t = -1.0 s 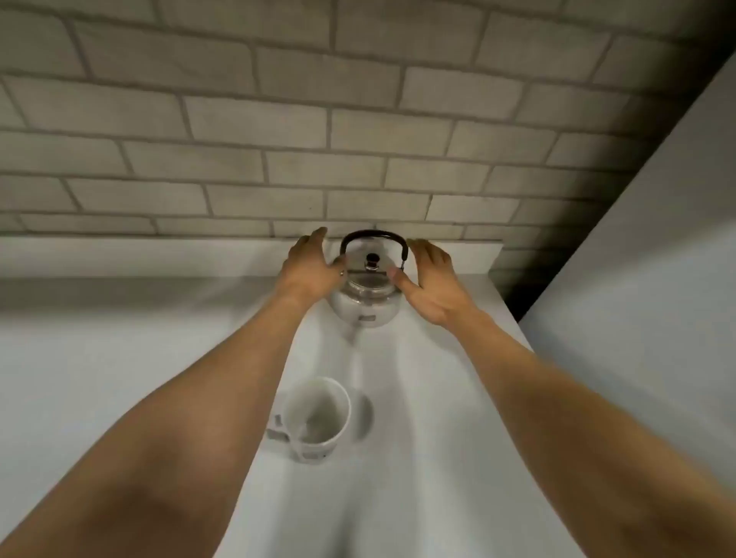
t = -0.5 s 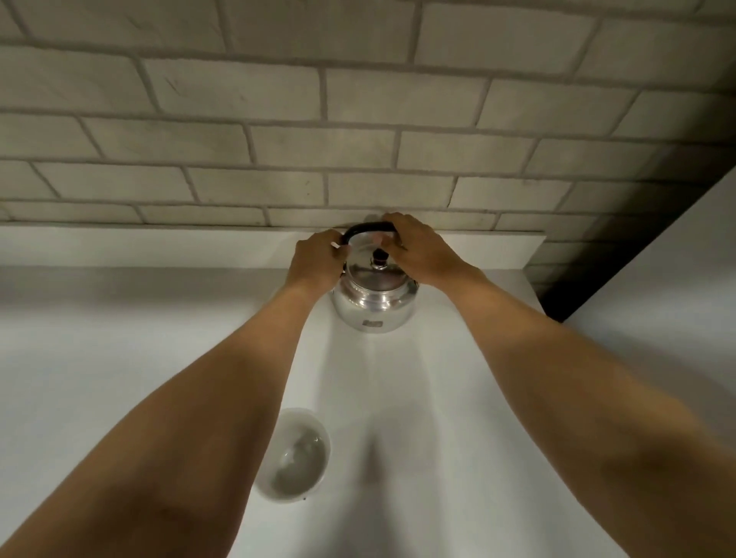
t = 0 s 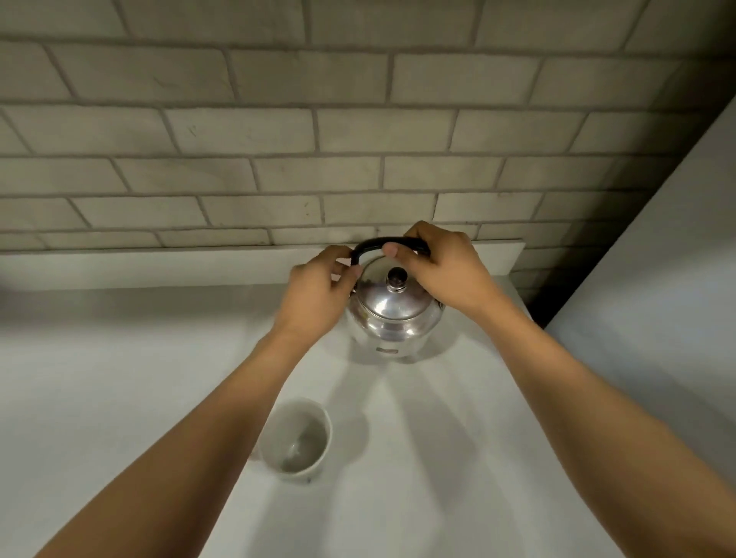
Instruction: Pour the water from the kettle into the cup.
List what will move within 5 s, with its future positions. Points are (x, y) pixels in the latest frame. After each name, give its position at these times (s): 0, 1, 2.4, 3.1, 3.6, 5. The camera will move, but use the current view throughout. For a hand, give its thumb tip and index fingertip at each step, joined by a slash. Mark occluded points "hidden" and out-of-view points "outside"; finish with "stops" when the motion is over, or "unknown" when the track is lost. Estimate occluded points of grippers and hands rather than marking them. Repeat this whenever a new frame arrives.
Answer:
silver metal kettle with black handle: (392, 307) (439, 500) (446, 458) (453, 462) (453, 459) (463, 448)
left hand: (356, 267)/(351, 256) (446, 534)/(406, 443) (418, 474)/(384, 404) (420, 477)/(384, 405) (418, 472)/(384, 402) (423, 462)/(384, 388)
right hand: (387, 243)/(409, 256) (416, 433)/(435, 419) (317, 399)/(325, 378) (310, 402)/(316, 382) (303, 402)/(312, 383) (279, 406)/(307, 380)

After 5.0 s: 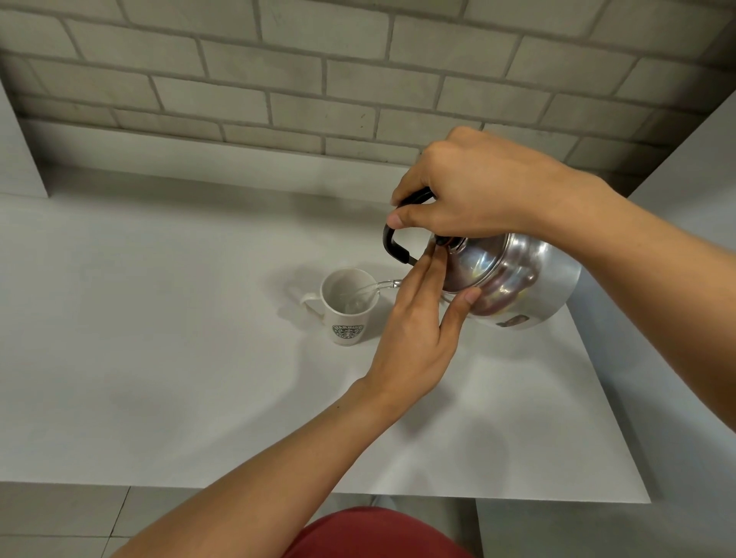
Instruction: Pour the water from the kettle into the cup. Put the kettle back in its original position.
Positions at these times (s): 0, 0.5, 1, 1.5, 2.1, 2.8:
silver metal kettle with black handle: (506, 267) (506, 265) (487, 280) (476, 287) (448, 223) (419, 207)
left hand: (470, 285)/(442, 238) (468, 282)/(439, 236) (461, 295)/(437, 246) (443, 255)/(419, 213) (416, 169)/(417, 169) (399, 169)/(407, 156)
right hand: (379, 214)/(392, 212) (377, 212)/(389, 211) (396, 211)/(397, 207) (482, 209)/(474, 203) (496, 203)/(488, 199) (453, 192)/(449, 200)

